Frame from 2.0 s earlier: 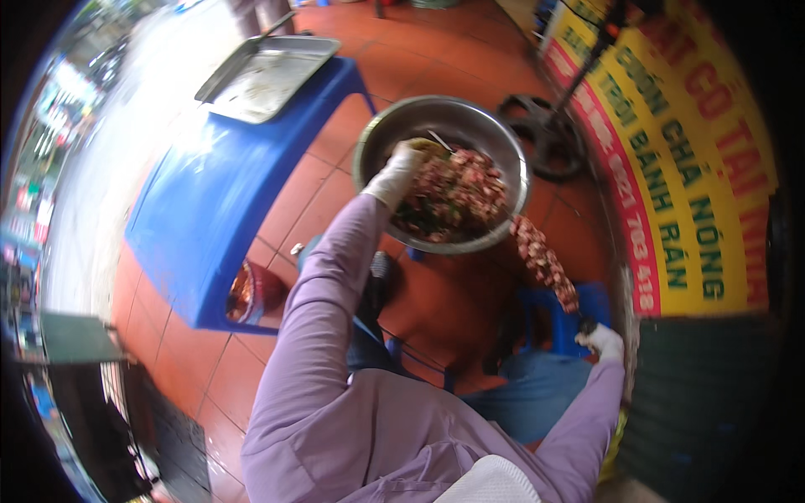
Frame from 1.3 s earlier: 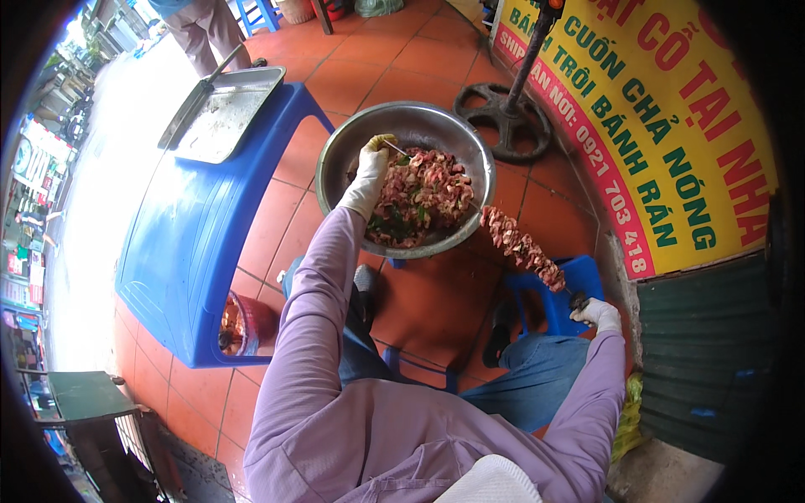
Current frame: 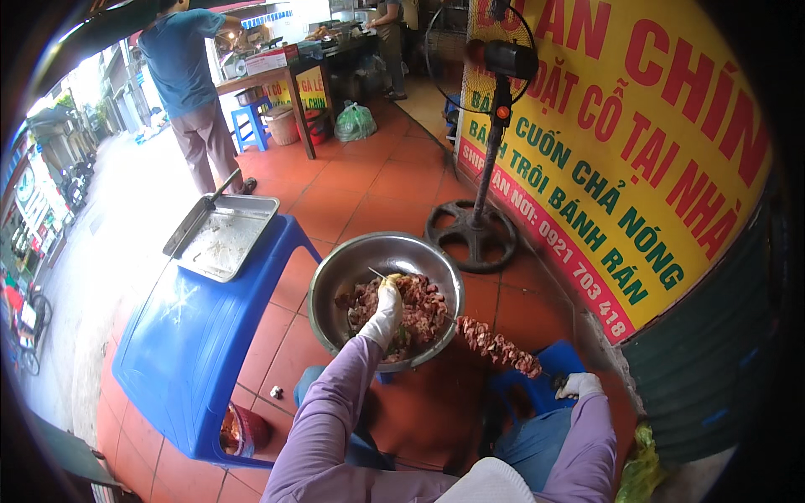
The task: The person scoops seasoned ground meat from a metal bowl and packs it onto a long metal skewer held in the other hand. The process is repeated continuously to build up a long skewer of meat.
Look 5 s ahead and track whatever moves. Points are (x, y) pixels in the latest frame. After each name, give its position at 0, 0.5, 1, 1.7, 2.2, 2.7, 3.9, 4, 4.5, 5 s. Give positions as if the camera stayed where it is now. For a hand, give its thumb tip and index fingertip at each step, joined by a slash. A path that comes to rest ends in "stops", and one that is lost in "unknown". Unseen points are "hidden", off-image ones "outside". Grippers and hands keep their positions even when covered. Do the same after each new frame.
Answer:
left hand: (392, 276)/(400, 274) (384, 319)/(384, 314) (376, 318)/(377, 312) (374, 317)/(381, 312) (377, 316)/(377, 316) (388, 288)/(388, 288) (365, 262)/(360, 256) (378, 261)/(373, 252) (382, 269)/(379, 249) (373, 258)/(363, 253)

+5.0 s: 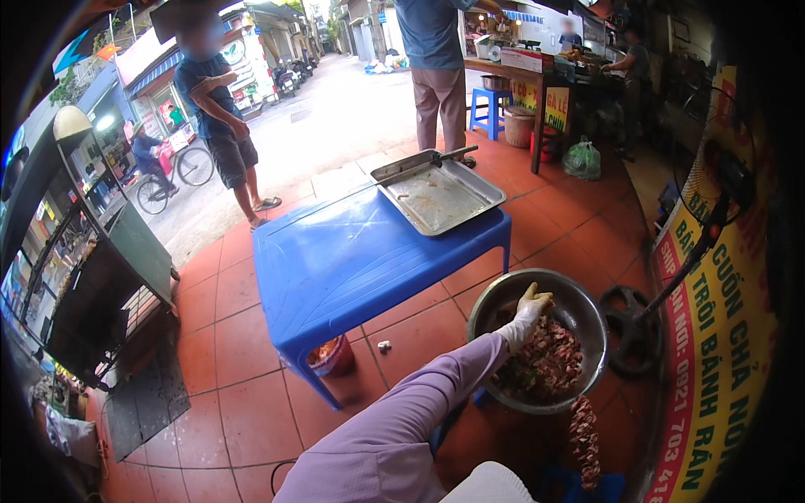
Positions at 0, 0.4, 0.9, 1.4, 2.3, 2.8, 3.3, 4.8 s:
left hand: (547, 293)/(540, 282) (549, 298)/(554, 300) (570, 333)/(575, 335) (533, 337)/(531, 330) (536, 331)/(543, 325) (530, 311)/(533, 311) (538, 302)/(544, 301) (542, 301)/(550, 300)
right hand: outside outside outside outside outside (583, 500)/(585, 500) outside (587, 485)/(588, 488)

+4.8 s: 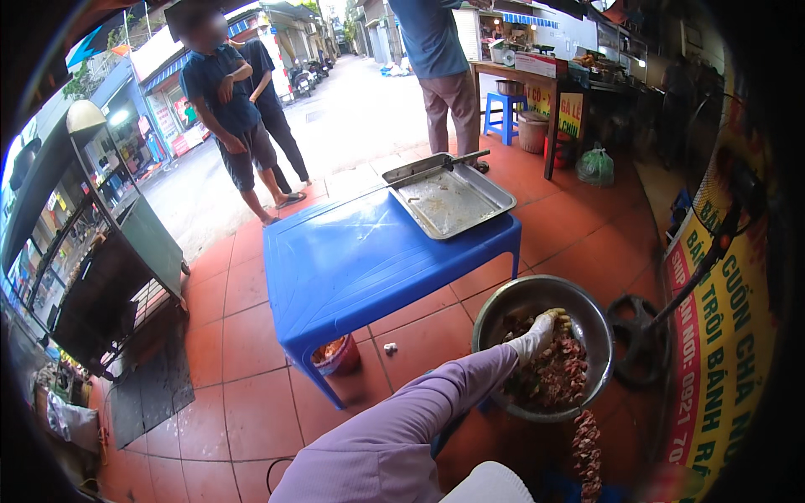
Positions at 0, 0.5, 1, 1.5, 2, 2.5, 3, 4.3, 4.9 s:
left hand: (557, 311)/(564, 310) (576, 344)/(582, 345) (527, 353)/(534, 346) (557, 319)/(563, 324) (552, 314)/(559, 309) (557, 313)/(560, 303) (558, 316)/(563, 297) (499, 352)/(506, 346) (530, 321)/(533, 316)
right hand: (585, 501)/outside (588, 502)/outside outside outside stops

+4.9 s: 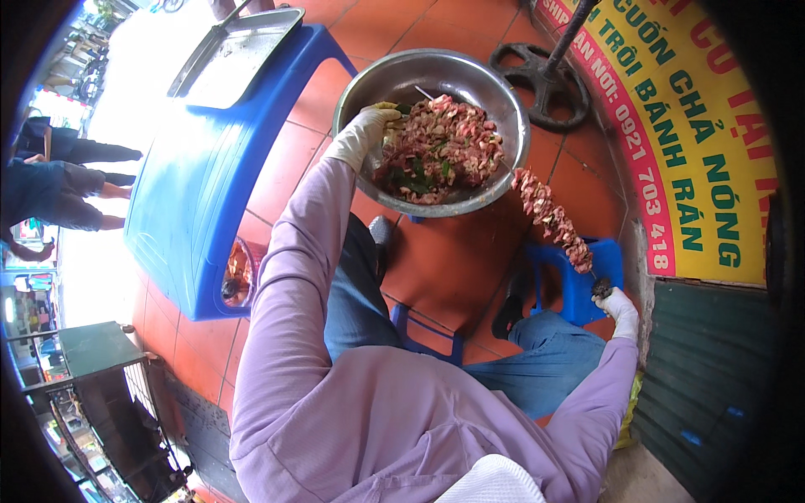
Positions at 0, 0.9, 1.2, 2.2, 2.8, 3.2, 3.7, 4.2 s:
left hand: (397, 112)/(398, 106) (423, 88)/(423, 85) (413, 90)/(422, 89) (400, 98)/(403, 98) (419, 133)/(428, 127) (407, 99)/(412, 99) (410, 94)/(413, 88) (413, 99)/(417, 85)

